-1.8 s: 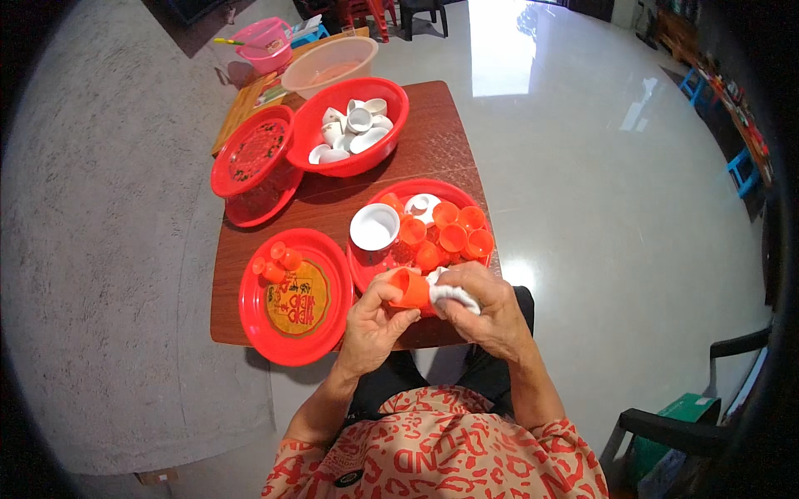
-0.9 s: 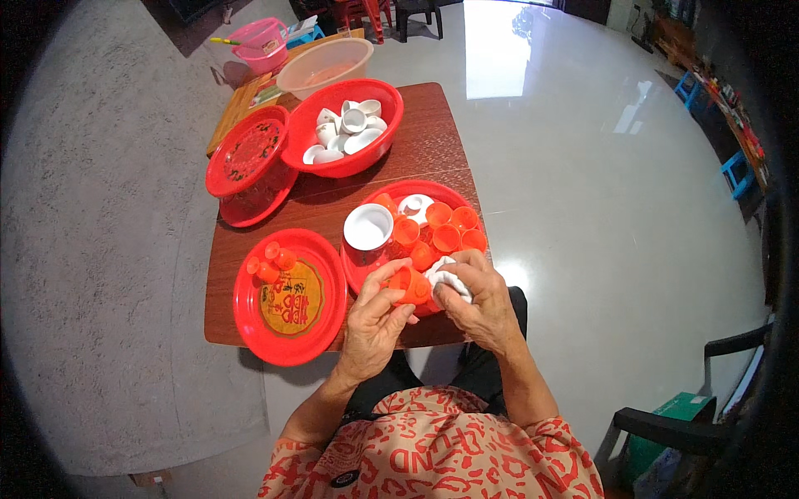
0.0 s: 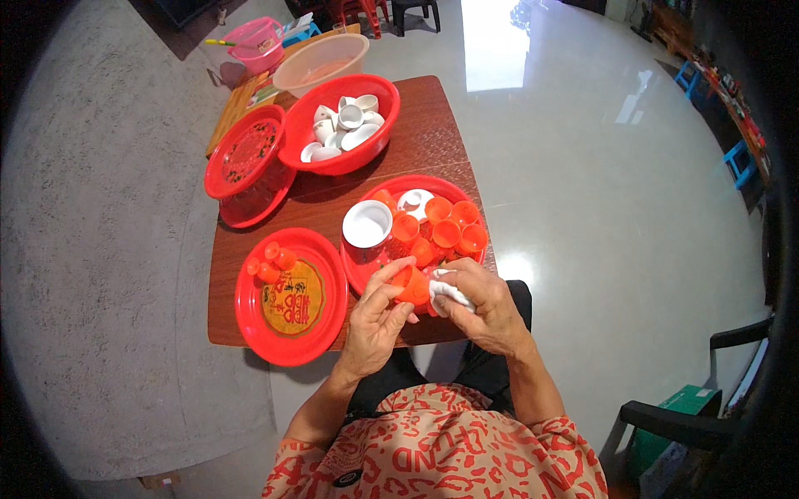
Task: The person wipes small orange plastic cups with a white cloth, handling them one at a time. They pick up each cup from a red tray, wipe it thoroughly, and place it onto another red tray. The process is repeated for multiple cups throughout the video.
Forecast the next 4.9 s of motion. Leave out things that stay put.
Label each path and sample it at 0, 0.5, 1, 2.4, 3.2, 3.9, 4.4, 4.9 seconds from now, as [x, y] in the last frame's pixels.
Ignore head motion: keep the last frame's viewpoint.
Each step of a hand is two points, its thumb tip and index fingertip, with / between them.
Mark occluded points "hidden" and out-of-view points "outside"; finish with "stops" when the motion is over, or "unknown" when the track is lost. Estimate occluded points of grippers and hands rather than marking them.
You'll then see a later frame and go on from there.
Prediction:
white cloth: [447, 291] [449, 280] [435, 301] [438, 297] [444, 313] [446, 310] [438, 293] [446, 291]
small orange stemmed cup: [415, 288] [417, 289] [413, 297] [422, 313] [407, 301] [409, 301] [404, 295] [408, 275]
left hand: [411, 304]/[416, 290] [412, 306]/[419, 294] [423, 313]/[427, 303] [421, 327]/[426, 305] [385, 303]/[400, 281] [388, 303]/[407, 276] [378, 294]/[397, 265] [382, 275]/[405, 254]
right hand: [442, 302]/[439, 282] [447, 296]/[446, 273] [436, 309]/[431, 288] [437, 305]/[433, 288] [437, 325]/[432, 307] [436, 332]/[428, 318] [429, 308]/[431, 277] [432, 298]/[433, 275]

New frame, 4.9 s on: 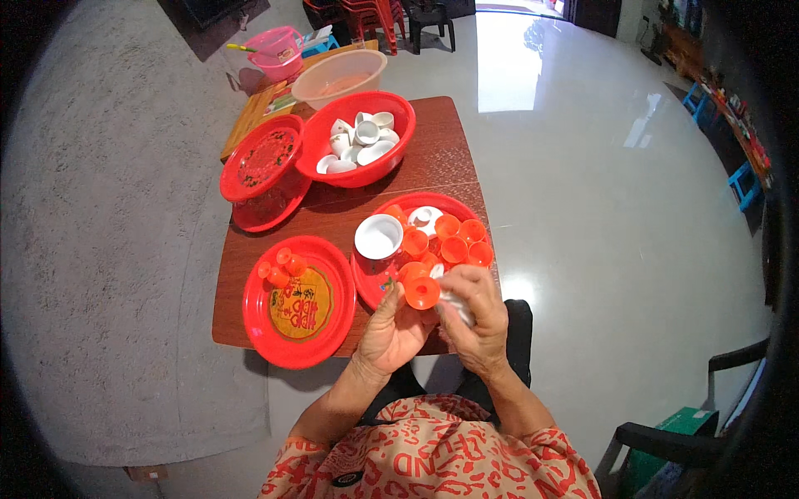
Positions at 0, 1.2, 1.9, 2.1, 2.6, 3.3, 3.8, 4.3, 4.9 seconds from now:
white cloth: [454, 302] [456, 306] [459, 312] [463, 314] [444, 302] [447, 284] [458, 314] [454, 319] [423, 319]
small orange stemmed cup: [418, 286] [414, 284] [431, 303] [435, 316] [415, 273] [415, 273] [422, 287] [423, 295] [370, 296]
left hand: [394, 284]/[416, 266] [406, 290]/[407, 282] [435, 321]/[431, 303] [429, 329]/[431, 311] [403, 280]/[410, 263] [409, 283]/[415, 271] [408, 286]/[415, 272] [418, 298]/[416, 276] [381, 308]/[362, 285]
right hand: [440, 308]/[443, 286] [444, 310]/[450, 295] [459, 313]/[458, 300] [461, 317]/[457, 306] [457, 270]/[445, 256] [439, 281]/[447, 270] [452, 293]/[448, 288] [445, 305]/[448, 288] [413, 306]/[411, 295]

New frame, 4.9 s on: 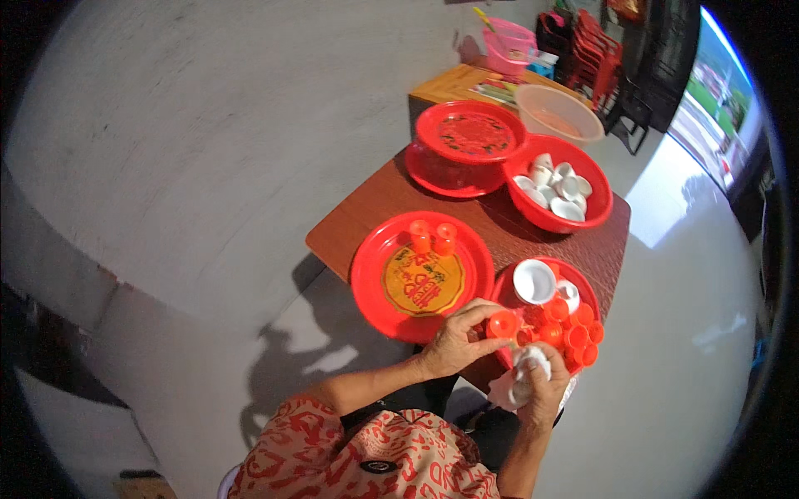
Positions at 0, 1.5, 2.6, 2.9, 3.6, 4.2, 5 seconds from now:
white cloth: [524, 374] [473, 376] [572, 383] [581, 375] [581, 376] [568, 369] [554, 374]
small orange stemmed cup: [503, 327] [400, 247] stops
small orange stemmed cup: [551, 334] [551, 334] [543, 338] [549, 353] [550, 362] [544, 347] [543, 339]
left hand: [501, 342]/[504, 314] [467, 298]/[469, 282] [542, 356]/[551, 325] [550, 378]/[560, 338] [550, 382]/[565, 342] [549, 363]/[560, 337] [549, 345]/[560, 327]
right hand: [528, 360]/[528, 348] [464, 380]/[464, 364] [565, 380]/[581, 370] [568, 371]/[587, 362] [572, 374]/[586, 361] [562, 366]/[576, 357] [547, 373]/[558, 365]

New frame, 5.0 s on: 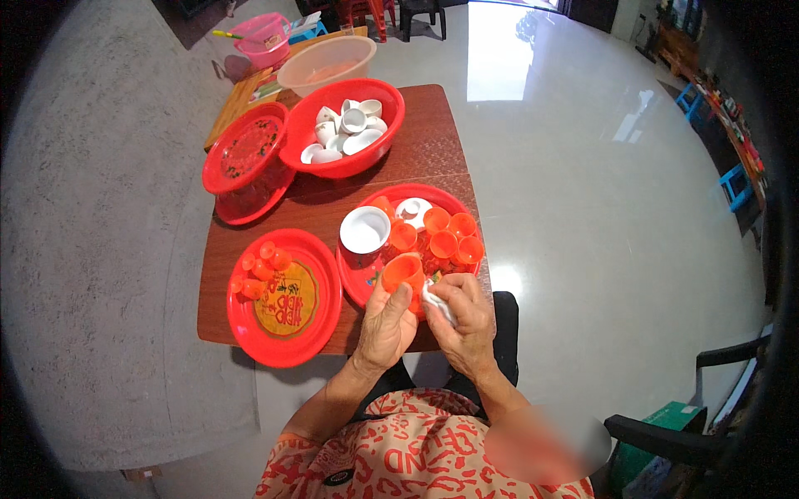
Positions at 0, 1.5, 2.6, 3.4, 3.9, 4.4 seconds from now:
white cloth: [437, 302] [458, 310] [448, 310] [452, 331] [455, 317] [465, 321]
small orange stemmed cup: [404, 277] [415, 291] [415, 314] [418, 315] [417, 319] [420, 323]
left hand: [402, 284]/[411, 254] [428, 315]/[409, 268] [426, 334]/[428, 299] [426, 337]/[429, 297] [429, 342]/[430, 303] [427, 342]/[430, 303]
right hand: [429, 306]/[433, 291] [447, 313]/[448, 297] [433, 308]/[444, 294] [432, 346]/[424, 313] [441, 334]/[439, 309] [456, 332]/[454, 310]

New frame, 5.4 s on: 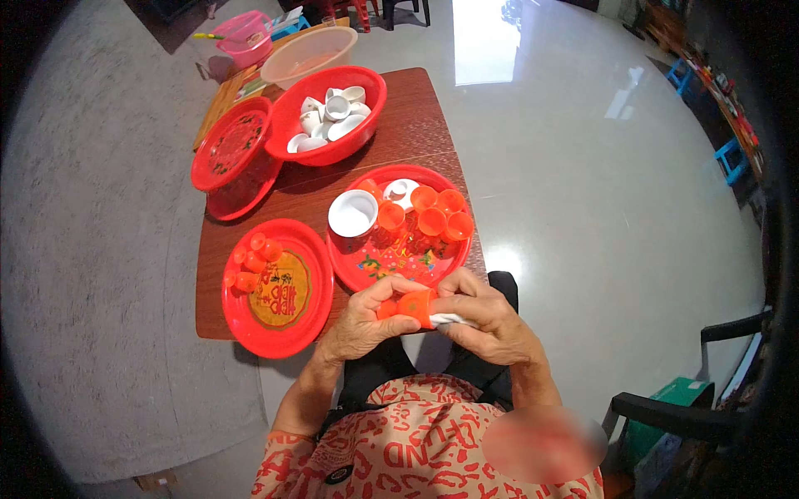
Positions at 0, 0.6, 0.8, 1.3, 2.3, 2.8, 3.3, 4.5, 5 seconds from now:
white cloth: [448, 319] [439, 290] [435, 305] [432, 290] [430, 296] [437, 300] [446, 278] [426, 279] [444, 272]
small orange stemmed cup: [409, 308] [417, 309] [403, 305] [408, 298] [418, 311] [419, 318] [418, 275] [400, 267] [416, 281]
left hand: [420, 325]/[421, 289] [428, 324]/[423, 289] [427, 321]/[419, 286] [425, 319]/[413, 279] [428, 337]/[413, 290] [426, 339]/[409, 281] [419, 291]/[408, 256] [394, 277]/[398, 248] [404, 285]/[404, 252]
right hand: [448, 329]/[434, 310] [439, 304]/[437, 279] [433, 321]/[428, 304] [438, 308]/[431, 287] [438, 305]/[430, 286] [437, 310]/[428, 293] [449, 263]/[441, 247] [426, 296]/[424, 270] [437, 281]/[438, 258]

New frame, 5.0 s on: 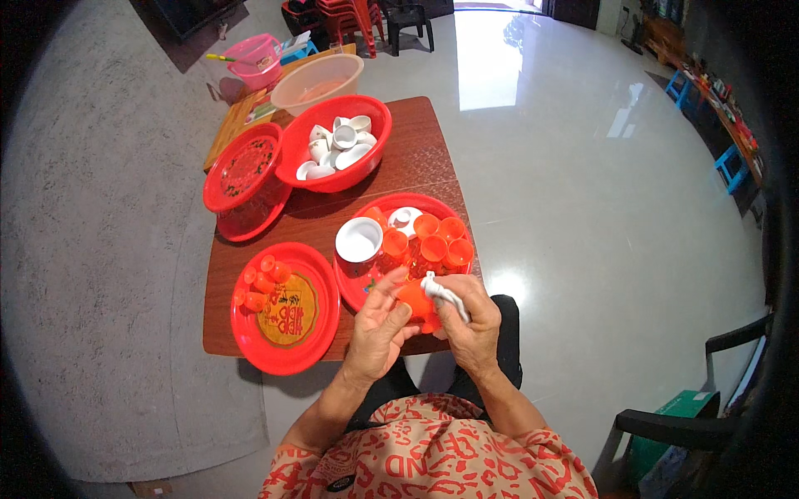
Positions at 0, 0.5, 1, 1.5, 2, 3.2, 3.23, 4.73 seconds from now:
white cloth: [443, 294] [436, 303] [427, 316] [436, 299] [444, 324] [448, 307] [447, 314] [452, 330]
small orange stemmed cup: [417, 303] [419, 321] [406, 294] [409, 300] stops
left hand: [406, 307]/[406, 276] [419, 335]/[414, 324] [409, 318]/[403, 304] [410, 322]/[402, 306] [407, 317]/[409, 296] [389, 299]/[405, 282] [391, 300]/[407, 283] [399, 315]/[405, 300]
right hand: [437, 303]/[438, 282] [436, 312]/[430, 291] [433, 322]/[431, 304] [437, 304]/[437, 287] [438, 323]/[439, 308] [432, 317]/[432, 292] [434, 314]/[434, 291] [446, 337]/[441, 320]

